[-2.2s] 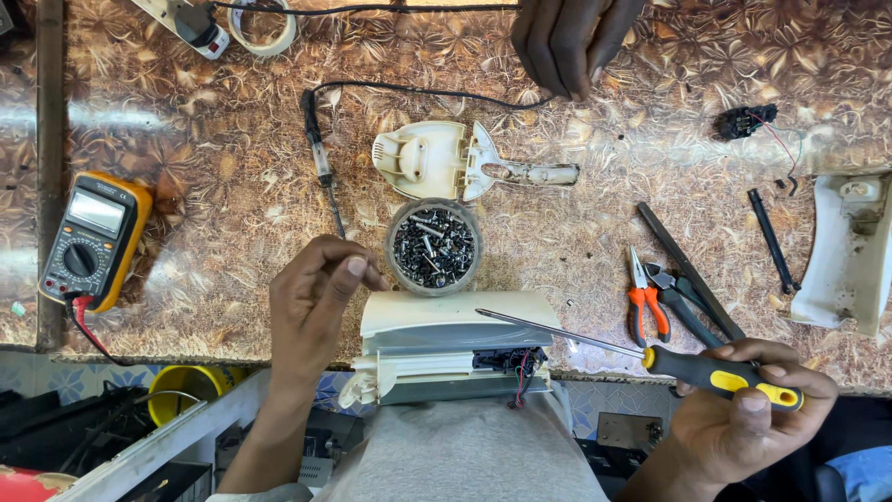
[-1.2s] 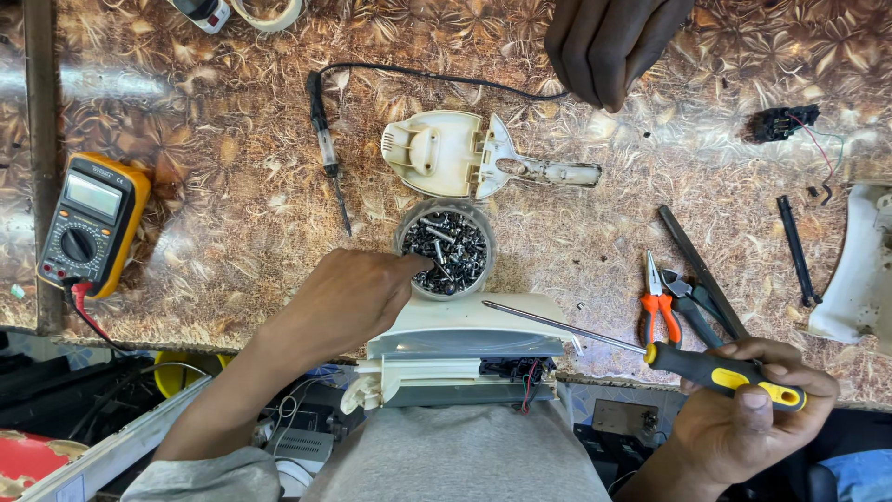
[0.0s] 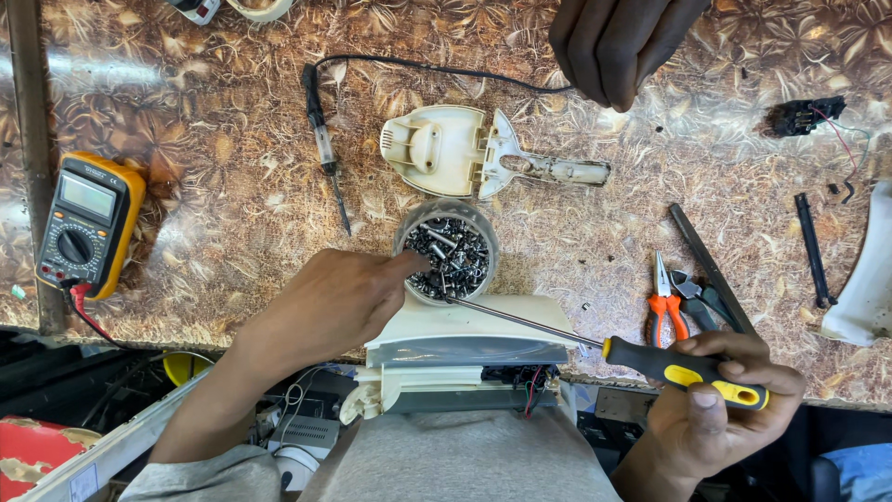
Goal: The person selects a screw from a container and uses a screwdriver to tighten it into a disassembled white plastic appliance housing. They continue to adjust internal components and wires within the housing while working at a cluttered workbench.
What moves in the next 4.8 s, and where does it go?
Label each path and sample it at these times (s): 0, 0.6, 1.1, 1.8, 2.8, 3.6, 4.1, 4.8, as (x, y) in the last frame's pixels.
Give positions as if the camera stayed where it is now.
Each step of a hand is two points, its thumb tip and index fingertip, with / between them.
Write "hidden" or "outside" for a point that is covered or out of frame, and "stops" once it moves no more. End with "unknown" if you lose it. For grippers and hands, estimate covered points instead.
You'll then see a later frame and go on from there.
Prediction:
black and yellow screwdriver: (616, 351) (571, 355) (618, 352) (625, 345) (651, 347) (638, 335) (643, 339) (636, 337)
left hand: (400, 283)/(419, 272) (402, 290)/(408, 279) (429, 313)/(433, 286) (435, 305)/(444, 275) (422, 296)/(433, 275) (411, 276)/(422, 256) (447, 266)/(446, 253) (429, 257)/(423, 238)
right hand: (707, 385)/(738, 376) (650, 403)/(696, 395) (717, 392)/(752, 382) (719, 387)/(757, 376) (753, 391)/(785, 383) (740, 376)/(770, 369) (742, 381)/(769, 376) (739, 367)/(774, 360)

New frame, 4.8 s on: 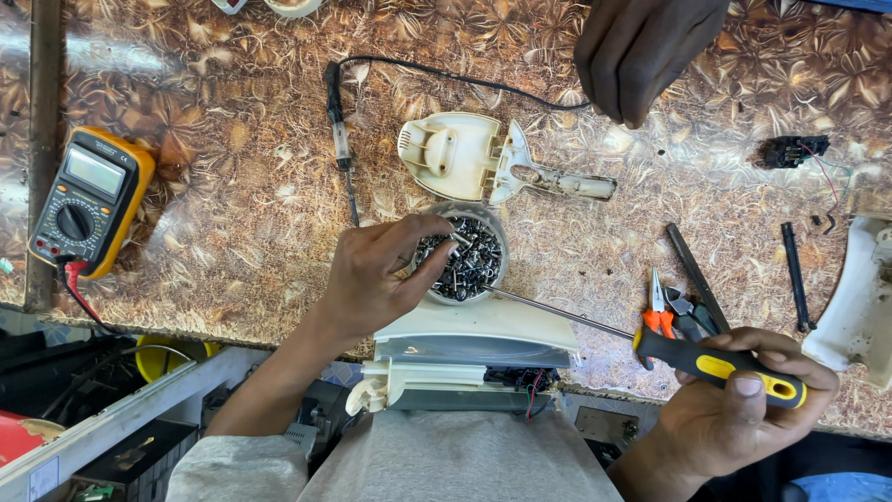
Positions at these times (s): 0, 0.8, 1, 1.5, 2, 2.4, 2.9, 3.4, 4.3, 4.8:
black and yellow screwdriver: (647, 343) (615, 302) (632, 304) (634, 292) (645, 285) (648, 289) (644, 315) (642, 326) (664, 339) (613, 339)
left hand: (453, 253)/(451, 234) (416, 266)/(413, 251) (430, 285)/(430, 271) (434, 276)/(435, 262) (437, 268)/(435, 257) (461, 285)/(456, 256) (457, 269)/(465, 260) (461, 279)/(473, 273) (454, 273)/(465, 251) (415, 293)/(456, 268)
right hand: (748, 373)/(778, 369) (743, 337)/(780, 320) (783, 353)/(805, 315) (766, 312)/(790, 298) (766, 292)/(787, 286) (761, 299)/(781, 292) (761, 348)/(794, 339) (763, 366)/(792, 351) (806, 395)/(838, 352) (755, 413)/(790, 356)

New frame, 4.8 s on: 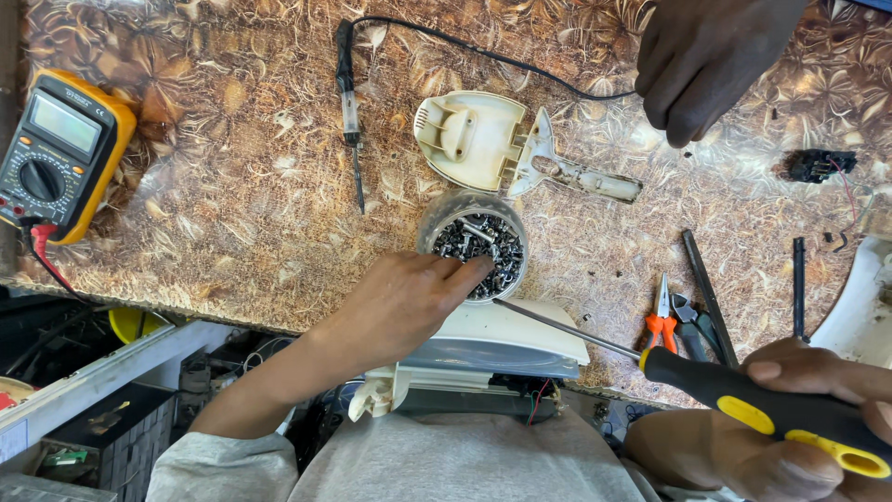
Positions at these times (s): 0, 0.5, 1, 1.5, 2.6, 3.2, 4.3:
black and yellow screwdriver: (658, 364) (652, 348) (700, 360) (713, 354) (644, 277) (666, 323) (657, 326)
left hand: (432, 287)/(479, 265) (437, 293)/(484, 274) (482, 302)/(497, 286) (472, 286)/(485, 268) (463, 290)/(482, 275) (481, 303)/(474, 284) (463, 300)/(467, 287)
right hand: (823, 467)/(859, 406) (815, 434)/(855, 372) outside/(868, 406) outside (724, 278)/(717, 264) (779, 339)/(774, 321) (842, 401)/(869, 332)

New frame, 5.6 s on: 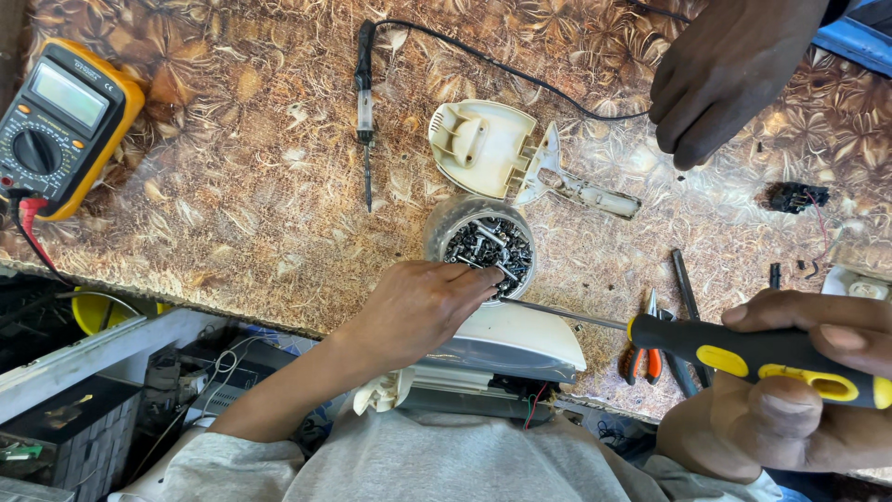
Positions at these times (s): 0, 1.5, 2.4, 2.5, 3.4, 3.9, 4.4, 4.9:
black and yellow screwdriver: (647, 332) (712, 342) (722, 367) (712, 366) (722, 364) (722, 366) (734, 382) (722, 433)
small metal screw: hidden hidden hidden hidden (485, 292) (471, 277) (456, 285) hidden
left hand: (486, 296)/(494, 279) (479, 304)/(493, 288) (477, 307)/(494, 288) (478, 305)/(493, 288) (486, 298)/(495, 282) (475, 293)/(484, 280) (445, 285)/(466, 296) (466, 319)/(480, 336)
right hand: (808, 398)/(836, 344) outside/(846, 359) (876, 352)/outside outside/(871, 389) outside/(866, 387) outside/(869, 385) outside outside/(855, 450)

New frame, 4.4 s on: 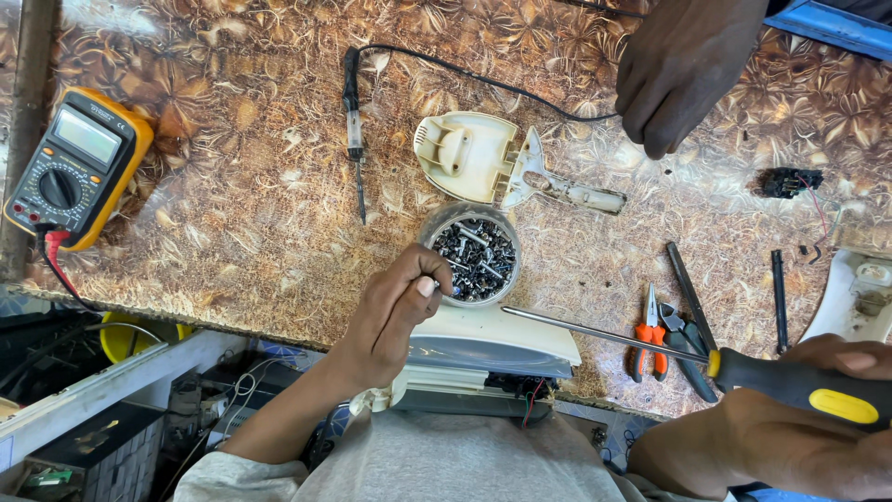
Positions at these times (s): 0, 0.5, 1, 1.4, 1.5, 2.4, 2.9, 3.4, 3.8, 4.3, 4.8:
black and yellow screwdriver: (725, 367) (720, 421) (708, 389) (701, 389) (662, 378) (618, 407) (615, 411) (617, 416) (638, 418) (641, 406) (621, 410)
left hand: (423, 284)/(448, 295) (443, 314)/(462, 332) (479, 313)/(475, 298) (480, 287)/(480, 286) (490, 285)/(485, 280) (471, 296)/(464, 292) (469, 312)/(478, 303) (467, 305)/(482, 308) (457, 303)/(477, 306) (451, 292)/(464, 297) (474, 315)/(479, 304)
right hand: outside/(884, 375) outside/(856, 430) (881, 500)/(828, 438) outside/(824, 435) outside/(840, 451) (697, 486)/(694, 433) outside/(691, 440) outside/(694, 449) (718, 490)/(731, 452) outside/(850, 449) (764, 495)/(708, 438)

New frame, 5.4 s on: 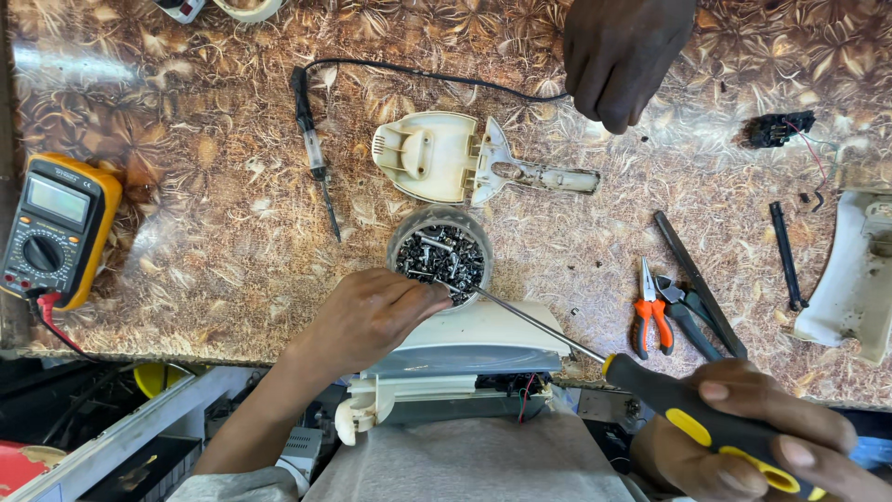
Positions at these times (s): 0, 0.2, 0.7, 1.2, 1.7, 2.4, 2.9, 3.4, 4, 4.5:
black and yellow screwdriver: (620, 371) (610, 354) (609, 354) (622, 368) (621, 378) (640, 384) (669, 404) (663, 413) (655, 415) (649, 422)
small metal screw: hidden hidden hidden hidden hidden hidden hidden (454, 319) (409, 320) (413, 345)
left hand: (444, 306)/(440, 296) (447, 310)/(437, 296) (457, 315)/(418, 310) (450, 306)/(435, 292) (455, 320)/(445, 308) (458, 320)/(430, 314) (450, 335)/(441, 319) (446, 322)/(451, 310) (432, 334)/(407, 321) (437, 378)/(407, 356)
right hand: (753, 475)/(765, 434) (737, 446)/(773, 424) (739, 446)/(772, 418) (760, 459)/(770, 416) (770, 470)/(767, 410) (796, 485)/(806, 429) outside/(847, 461) outside/(849, 474) outside/(836, 475) outside/(833, 467)

